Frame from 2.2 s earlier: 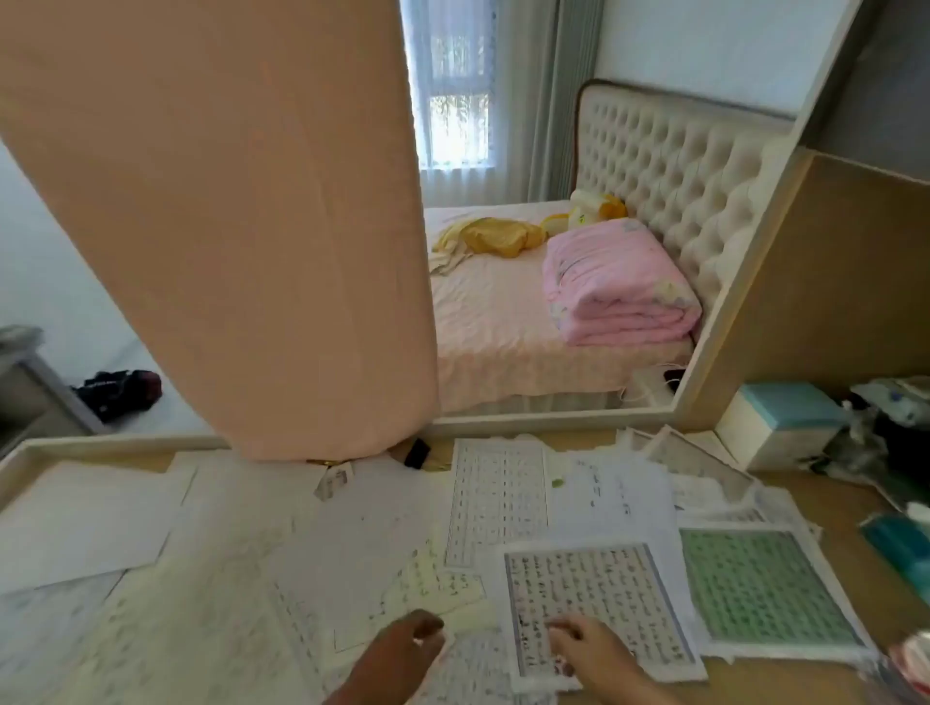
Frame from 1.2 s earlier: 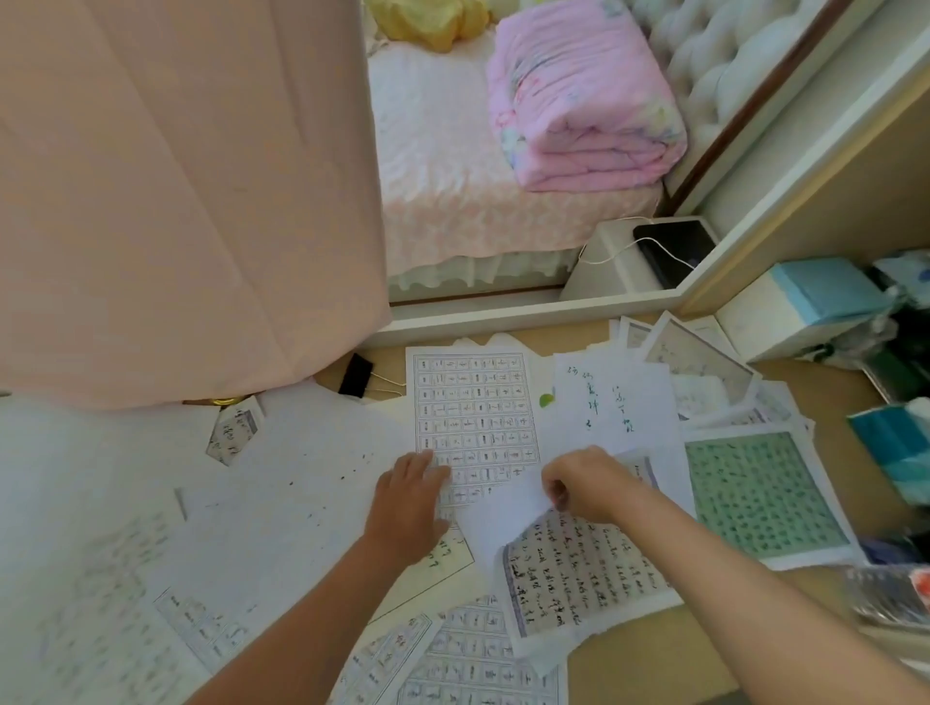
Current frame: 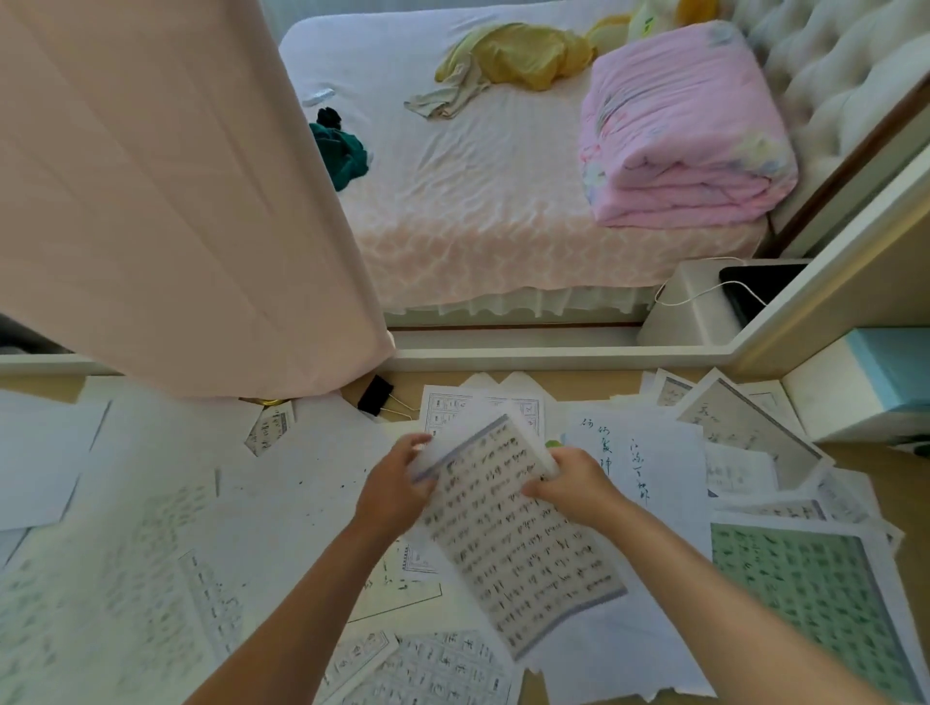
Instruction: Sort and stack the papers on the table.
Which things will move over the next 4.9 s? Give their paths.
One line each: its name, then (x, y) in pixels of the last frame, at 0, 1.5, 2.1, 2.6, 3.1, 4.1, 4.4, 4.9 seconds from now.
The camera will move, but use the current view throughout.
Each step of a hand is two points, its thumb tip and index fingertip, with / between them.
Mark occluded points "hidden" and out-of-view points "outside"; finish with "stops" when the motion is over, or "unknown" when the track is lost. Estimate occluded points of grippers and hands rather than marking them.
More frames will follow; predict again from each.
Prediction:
paper stack begun with purple-bordered calligraphy sheet: (516, 531) (325, 549) (275, 583) (283, 599) (282, 596) (360, 687) (318, 647) (341, 608)
pale yellow sheet with thin border: (395, 589) (395, 589) (395, 589) (395, 541) (382, 599) hidden hidden hidden
left hand: (439, 474)/(432, 439) (246, 524)/(245, 497) (235, 529)/(267, 544) (236, 603)/(246, 588) (225, 597)/(230, 586) (232, 614)/(245, 612) (210, 535)/(238, 508) (267, 536)/(275, 476)
right hand: (521, 482)/(527, 473) (388, 547)/(400, 524) (354, 591)/(356, 552) (425, 586)/(457, 560) (433, 538)/(435, 555) (396, 582)/(388, 568) (373, 557)/(385, 517) (399, 563)/(404, 557)

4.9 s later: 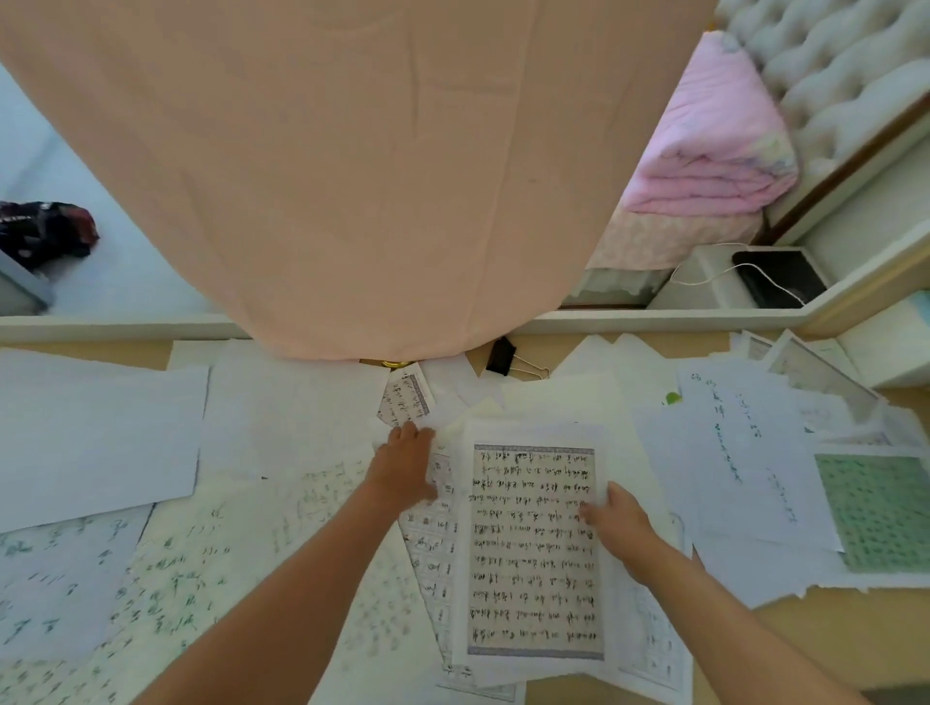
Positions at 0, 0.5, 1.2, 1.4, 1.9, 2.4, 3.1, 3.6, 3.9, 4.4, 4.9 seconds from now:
paper stack begun with purple-bordered calligraphy sheet: (533, 549) (526, 536) (518, 514) (546, 516) (591, 473) (594, 469) (758, 493) (833, 483) (833, 483) (784, 474) (784, 462)
cream bordered sheet with green writing: hidden hidden hidden hidden hidden hidden (700, 482) (821, 409) (819, 436) (783, 453) (782, 448)
left hand: (436, 492)/(429, 435) (417, 413)/(413, 425) (467, 456)/(476, 433) (504, 458)/(497, 442) (537, 471)/(524, 456) (543, 465)/(500, 433) (666, 457)/(660, 442) (777, 369)/(763, 365) (748, 402)/(714, 390) (713, 459)/(668, 422) (712, 435)/(683, 429)
right hand: (584, 503)/(583, 498) (582, 503)/(580, 488) (565, 496)/(570, 480) (591, 486)/(594, 472) (635, 452)/(641, 422) (643, 464)/(635, 445) (823, 506)/(812, 477) (789, 431)/(767, 408) (809, 427)/(803, 432) (797, 471)/(813, 455) (785, 464)/(779, 443)

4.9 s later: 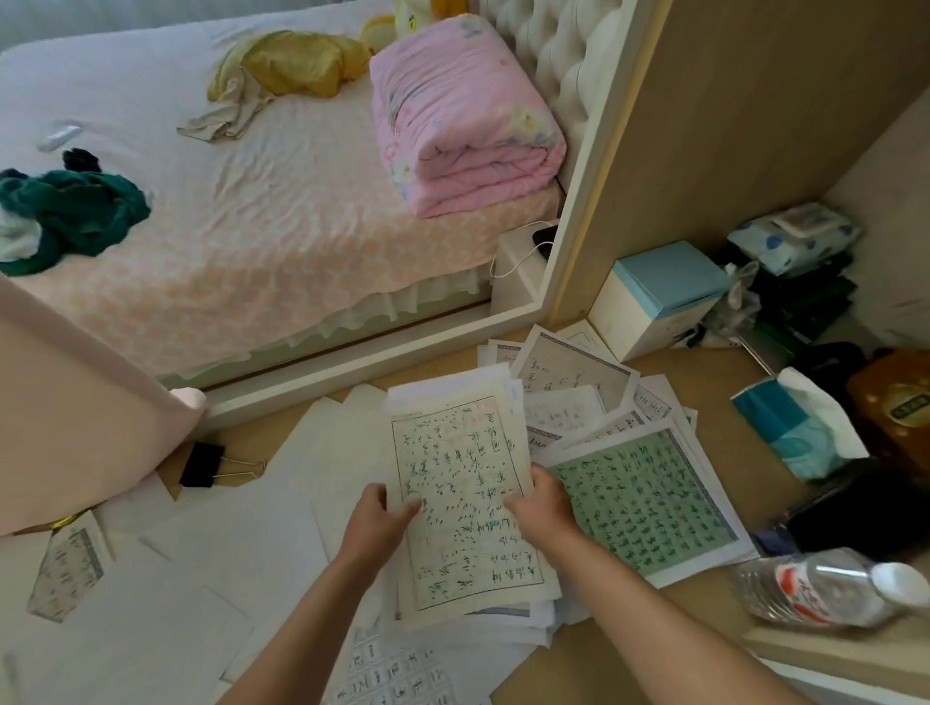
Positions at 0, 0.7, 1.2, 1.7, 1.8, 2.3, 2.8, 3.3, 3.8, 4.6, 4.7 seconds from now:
paper stack begun with purple-bordered calligraphy sheet: (472, 516) (619, 521) (610, 514) (546, 499) (522, 490) (451, 512) (428, 524) (409, 553) (409, 553) (465, 501) (468, 497)
green calligraphy sheet with white margin: (642, 504) (642, 504) (701, 512) (640, 453) (618, 434) (510, 417) (509, 444) (507, 442) (507, 442) hidden hidden
cream bordered sheet with green writing: (465, 501) (628, 516) (611, 507) (545, 492) (520, 486) (447, 502) (424, 521) (405, 551) (422, 564) (446, 584) (453, 577)
blank white sheet: hidden (547, 655) (547, 655) (547, 655) (547, 655) (547, 655) outside outside (362, 585) (468, 465) (472, 461)
left hand: (421, 495)/(400, 494) (547, 493)/(529, 437) (557, 481)/(559, 468) (498, 489)/(499, 475) (478, 493)/(479, 473) (359, 603)/(333, 548) (306, 690)/(315, 655) (165, 607)/(97, 549) (343, 525)/(333, 503) (405, 513)/(375, 469) (402, 514)/(383, 460)
right hand: (512, 497)/(511, 470) (646, 561)/(671, 552) (634, 554)/(651, 514) (594, 519)/(648, 480) (577, 504)/(616, 469) (501, 502)/(506, 465) (409, 628)/(375, 587) (275, 634)/(292, 633) (462, 530)/(476, 496) (538, 464)/(534, 465) (546, 453)/(536, 462)

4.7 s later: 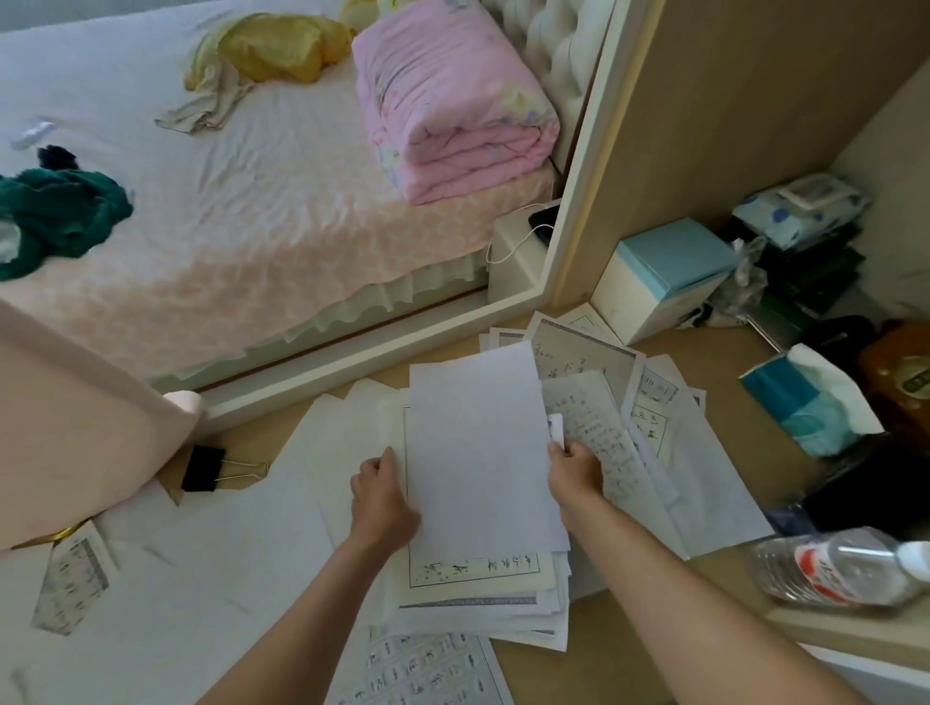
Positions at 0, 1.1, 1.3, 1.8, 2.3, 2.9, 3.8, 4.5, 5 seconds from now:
paper stack begun with purple-bordered calligraphy sheet: (480, 491) (458, 496) (429, 518) (317, 576) outside outside outside outside outside
cream bordered sheet with green writing: (468, 573) (484, 586) (457, 607) (361, 674) outside outside outside hidden hidden
blank white sheet: (482, 455) (450, 468) (421, 490) (315, 539) (219, 657) (227, 645) (227, 645) (172, 566) (212, 550)
thin cream sheet with dense handwriting: hidden hidden hidden hidden (332, 538) (331, 536) (200, 668) (247, 695) (277, 696)
left hand: (412, 509)/(389, 456) (375, 474)/(354, 470) (377, 491)/(359, 489) (277, 580)/(266, 570) outside outside/(248, 644) outside/(146, 701) outside outside
right hand: (556, 442)/(546, 452) (512, 474)/(507, 452) (477, 492)/(464, 470) (433, 515)/(438, 470) (362, 570)/(371, 510) (346, 580)/(381, 542) (318, 681)/(251, 692) (320, 616)/(337, 567) (318, 614)/(332, 576)

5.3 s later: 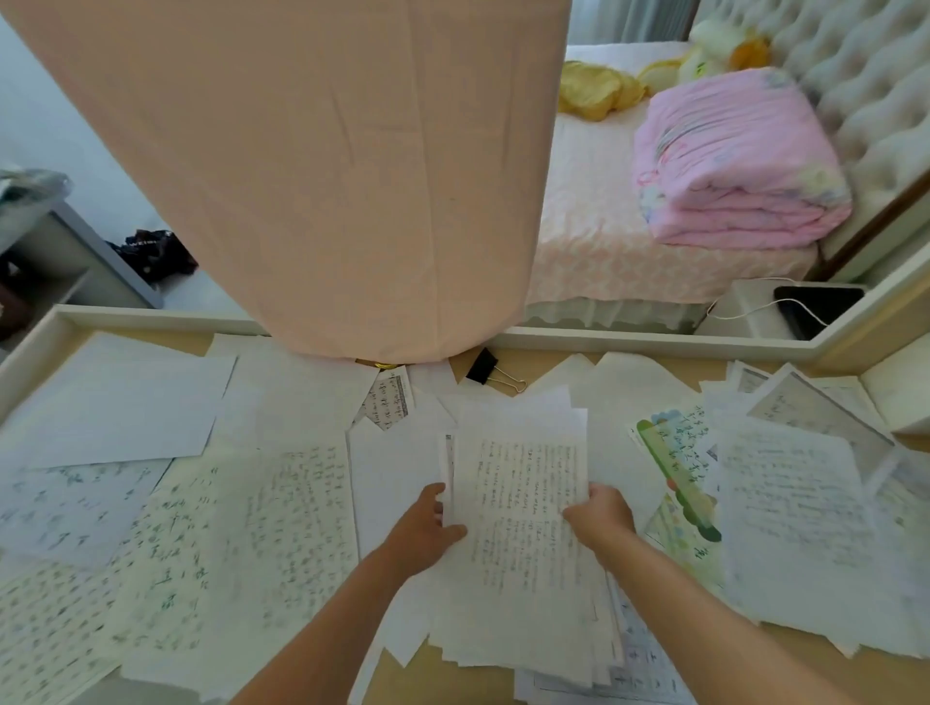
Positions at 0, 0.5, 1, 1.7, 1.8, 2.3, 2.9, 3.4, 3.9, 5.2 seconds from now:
paper stack begun with purple-bordered calligraphy sheet: (516, 535) (408, 518) (273, 551) (346, 446) (370, 422) (474, 457) (486, 460) (492, 469) (524, 454) (523, 436)
blank white sheet: (516, 414) (405, 378) (276, 436) (386, 343) (412, 328) hidden hidden hidden hidden hidden
thin cream sheet with dense handwriting: (516, 541) (423, 531) (291, 565) (362, 464) (388, 436) (481, 454) (489, 457) (493, 467) (524, 452) (522, 435)
left hand: (466, 527)/(447, 489) (269, 530)/(206, 501) (245, 532)/(239, 524) (305, 432)/(306, 408) (337, 409)/(335, 384) (453, 408)/(423, 373) (437, 383)/(405, 356) (451, 419)/(453, 399) (423, 427)/(417, 424) (460, 410)/(464, 396)
right hand: (573, 510)/(568, 503) (467, 490)/(461, 467) (338, 512)/(354, 479) (429, 458)/(442, 433) (461, 440)/(470, 417) (526, 464)/(550, 431) (534, 436)/(536, 423) (573, 426)/(622, 383) (599, 430)/(595, 413) (593, 427)/(645, 393)

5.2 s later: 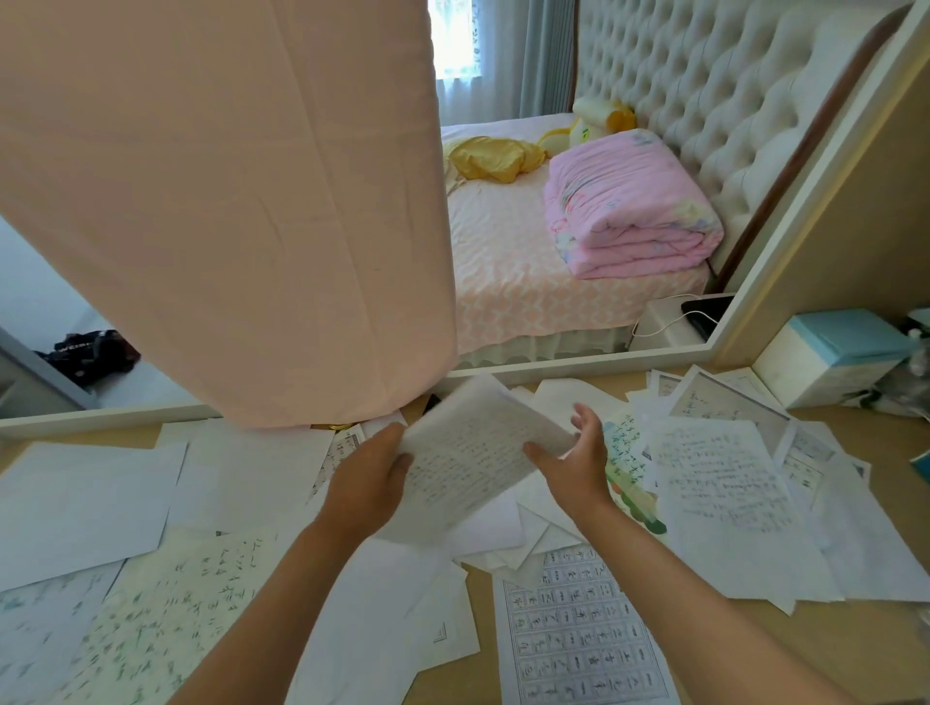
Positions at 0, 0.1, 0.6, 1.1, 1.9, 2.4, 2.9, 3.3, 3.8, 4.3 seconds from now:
paper stack begun with purple-bordered calligraphy sheet: (465, 462) (454, 453) (385, 546) (360, 562) (405, 516) stops
thin cream sheet with dense handwriting: (465, 462) (454, 453) (385, 546) (360, 562) (405, 516) stops
translucent white handwritten sheet: (734, 501) (734, 501) (734, 501) (734, 501) (720, 498) (670, 507) (588, 506) (595, 540) stops
beige sheet with gray and white border: (729, 403) (729, 403) (729, 403) (729, 403) (729, 403) (705, 414) (636, 432) (627, 424) (633, 456) (596, 434)
white sheet with rows of green characters: hidden hidden hidden hidden hidden (644, 396) (672, 517) (632, 441) (607, 446) (613, 439)
left hand: (406, 450)/(409, 437) (390, 447)/(391, 424) (332, 546)/(340, 525) (340, 557)/(309, 513) (672, 486)/(642, 464) (644, 472)/(643, 469) (550, 467)/(564, 484) (559, 478)/(553, 470) (545, 467)/(552, 482) (559, 470)/(549, 479)
right hand: (528, 445)/(567, 408) (506, 464)/(536, 436) (439, 538)/(443, 516) (411, 560)/(438, 519) (777, 504)/(786, 487) (716, 503)/(719, 506) (692, 469)/(710, 471) (673, 448)/(672, 450) (675, 456)/(671, 465) (643, 488)/(645, 478)

